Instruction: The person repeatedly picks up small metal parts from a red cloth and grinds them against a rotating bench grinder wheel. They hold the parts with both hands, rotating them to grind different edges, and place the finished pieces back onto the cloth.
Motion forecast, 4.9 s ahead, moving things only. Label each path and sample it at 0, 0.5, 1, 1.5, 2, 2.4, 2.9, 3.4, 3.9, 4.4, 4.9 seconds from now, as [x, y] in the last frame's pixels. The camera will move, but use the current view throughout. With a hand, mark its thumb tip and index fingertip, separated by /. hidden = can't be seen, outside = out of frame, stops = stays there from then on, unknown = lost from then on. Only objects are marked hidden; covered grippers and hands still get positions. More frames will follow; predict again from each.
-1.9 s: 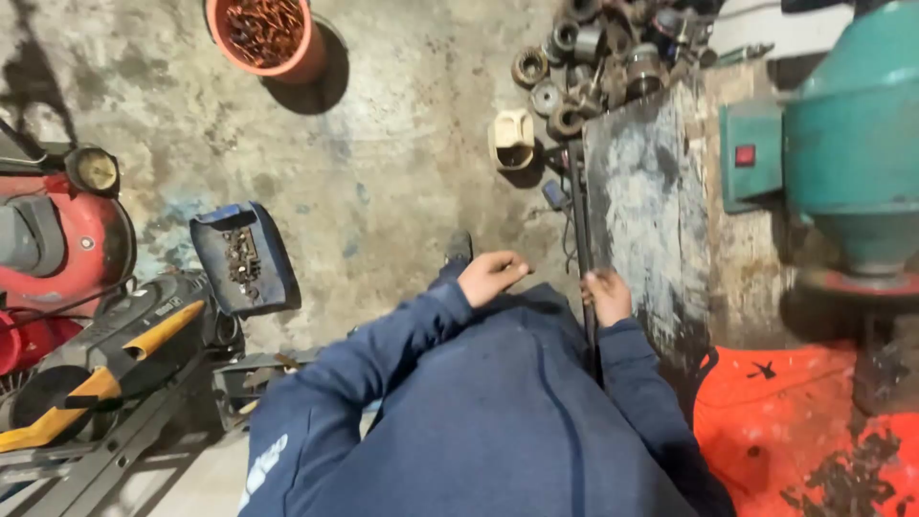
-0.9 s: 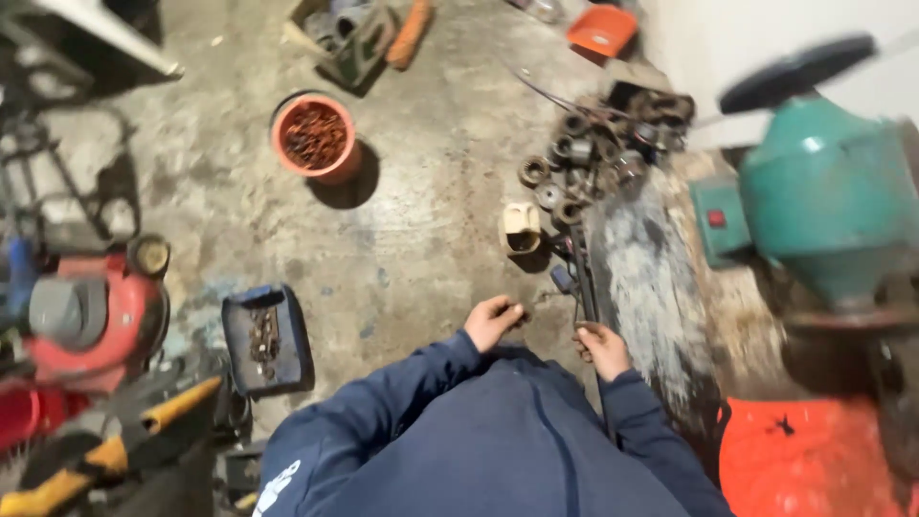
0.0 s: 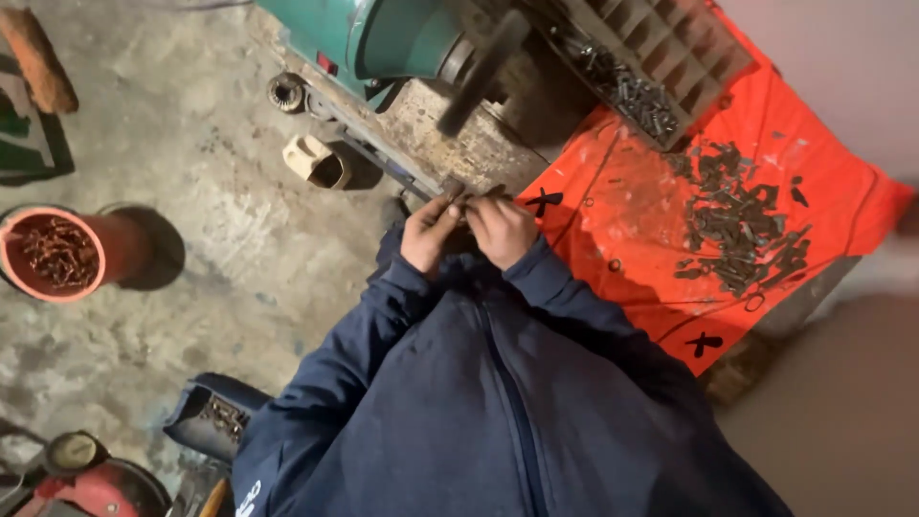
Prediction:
small steel bolt: [462, 204] [457, 155] [461, 148] [462, 151] [460, 150] [460, 148] [462, 150] [467, 152] [468, 156] [470, 161] [452, 184]
left hand: [453, 208]/[465, 196] [449, 166]/[459, 170] [452, 157]/[464, 159] [452, 154]/[463, 168] [450, 153]/[458, 159] [452, 157]/[461, 156] [451, 149]/[461, 163] [453, 149]/[465, 156] [455, 156]/[466, 159] [456, 164]/[465, 162] [427, 197]/[430, 179]
right hand: [467, 212]/[471, 206] [458, 159]/[462, 151] [462, 151]/[463, 149] [475, 157]/[467, 174] [462, 156]/[458, 170] [458, 157]/[460, 166] [476, 159]/[472, 176] [481, 162]/[483, 180] [477, 173]/[472, 187] [474, 178]/[472, 191] [455, 185]/[460, 176]

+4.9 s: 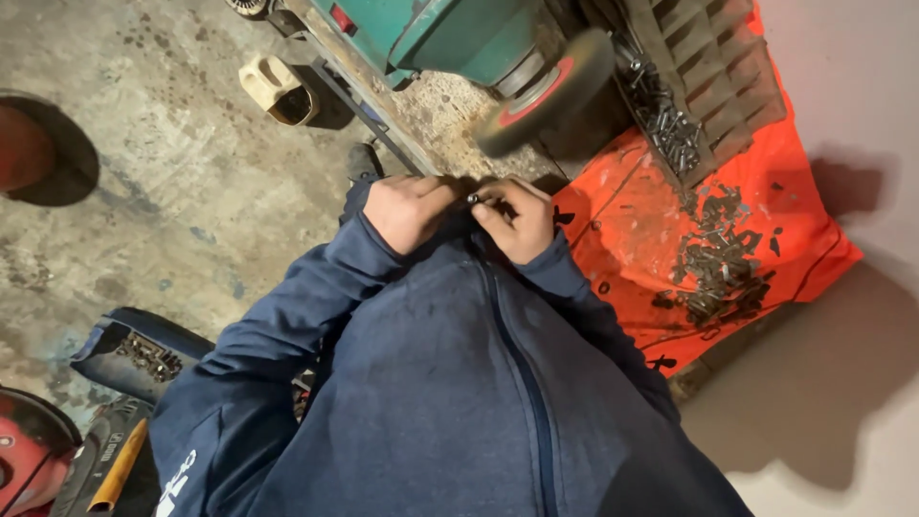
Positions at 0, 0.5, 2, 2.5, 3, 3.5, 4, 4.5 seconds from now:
small steel bolt: [475, 200] [467, 179] [486, 167] [477, 163] [484, 170] [471, 163] stops
left hand: [447, 213]/[454, 193] [451, 184]/[448, 179] [470, 168]/[463, 167] [457, 164]/[450, 165] [468, 164]/[465, 176] [452, 159]/[459, 173] [460, 167]/[457, 162] [459, 166]/[456, 164]
right hand: [479, 203]/[484, 191] [487, 185]/[483, 182] [507, 176]/[501, 175] [493, 171]/[483, 180] [506, 169]/[495, 182] [494, 162]/[482, 163] [495, 167]/[486, 186] [487, 165]/[487, 154]

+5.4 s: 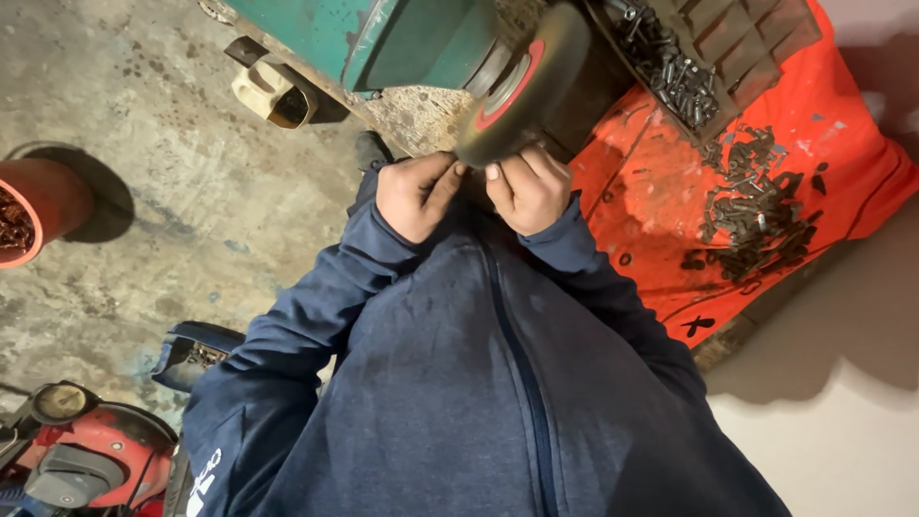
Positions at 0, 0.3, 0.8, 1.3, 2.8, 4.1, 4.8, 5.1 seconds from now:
left hand: [461, 168]/[458, 173] [461, 167]/[460, 173] [448, 165]/[449, 173] [442, 164]/[449, 171] [456, 180]/[458, 173] [473, 171]/[485, 174] [472, 171]/[478, 169] [470, 168]/[479, 167]
right hand: [492, 162]/[495, 156] [492, 164]/[495, 159] [482, 164]/[481, 152] [474, 162]/[473, 149] [469, 177]/[481, 167] [495, 158]/[490, 189] [493, 157]/[485, 187] [478, 167]/[486, 154]

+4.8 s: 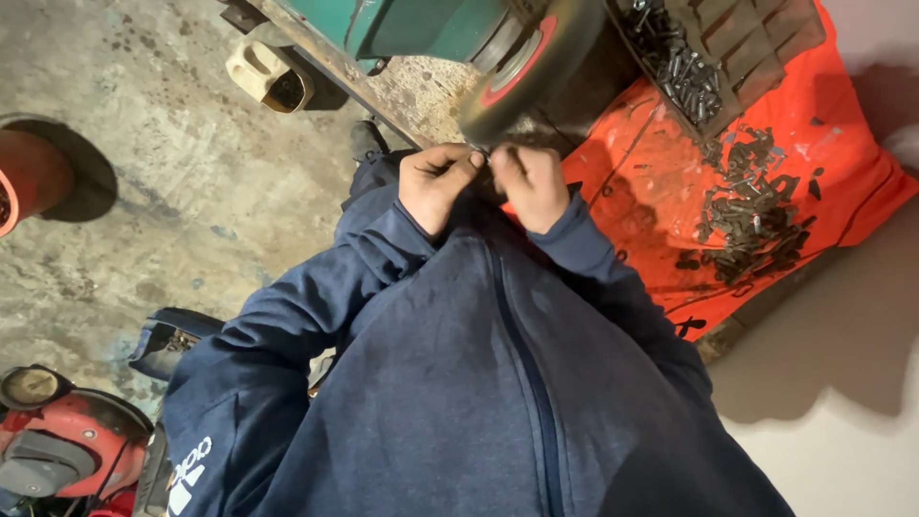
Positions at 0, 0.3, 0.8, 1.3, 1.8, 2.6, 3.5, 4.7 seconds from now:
small steel bolt: [484, 149] [489, 153] [487, 151] [488, 156] [444, 207] hidden [734, 117] hidden
left hand: [476, 160]/[482, 159] [474, 156]/[484, 156] [476, 156]/[483, 152] [481, 163]/[488, 160] [356, 172]/[356, 169] [328, 155]/[325, 147] [497, 245]/[485, 253] [593, 246]/[577, 251]
right hand: [498, 146]/[488, 177] [484, 155]/[493, 142] [492, 153]/[491, 147] [507, 156]/[497, 177] [444, 200]/[445, 206] [415, 202]/[422, 194] [737, 124]/[744, 116] [746, 189]/[758, 189]

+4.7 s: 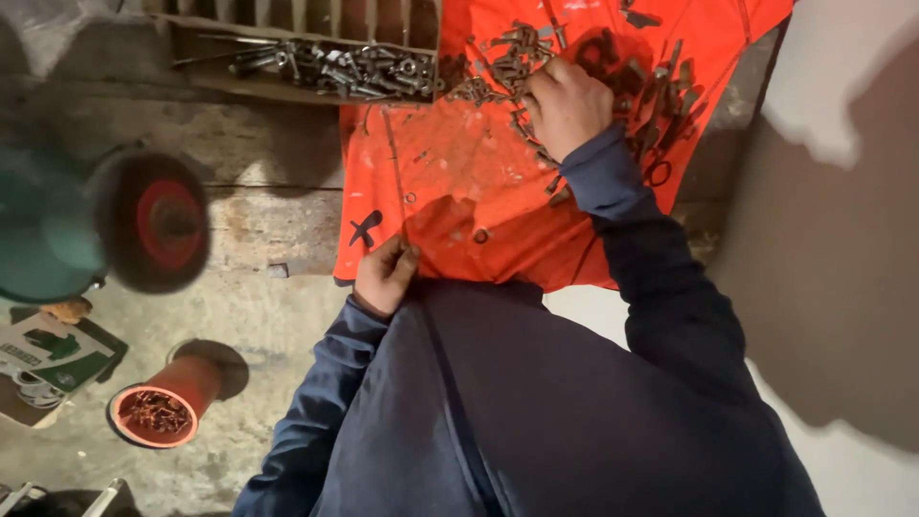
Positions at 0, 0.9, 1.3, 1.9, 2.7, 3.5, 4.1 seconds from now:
short rusty bolt: hidden [275, 314] [247, 304] [226, 276] [221, 278] hidden hidden
left hand: [415, 252]/[412, 263] [264, 324]/[268, 313] [227, 319]/[226, 305] [190, 298]/[184, 290] [194, 289]/[196, 279] [233, 321]/[247, 322] [285, 332]/[302, 334]
right hand: [526, 94]/[535, 85] [286, 317]/[285, 302] [262, 299]/[265, 294] [259, 263]/[255, 266] [244, 264]/[237, 270] [331, 250]/[331, 260] [325, 257]/[328, 267]

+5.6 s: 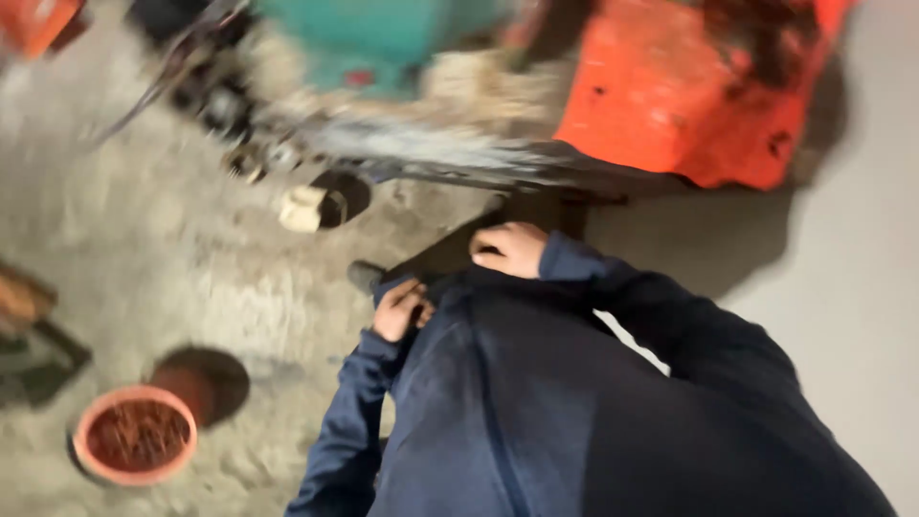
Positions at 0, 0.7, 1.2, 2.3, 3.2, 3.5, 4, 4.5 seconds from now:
rusty socket-head bolt: hidden hidden [738, 75] [719, 138] [752, 143] [762, 147] hidden hidden
left hand: [421, 292]/[427, 297] [566, 212]/[554, 225] [580, 186]/[567, 199] [721, 140]/[711, 133] [756, 128]/[726, 152] [756, 135]/[728, 158] [725, 131]/[716, 130] [729, 129]/[704, 146]
right hand: [477, 261]/[477, 253] [755, 76]/[757, 76] [729, 77]/[750, 79] [731, 131]/[718, 137] [754, 145]/[768, 133] [773, 152]/[779, 135] [744, 121]/[723, 137] [752, 133]/[750, 130]

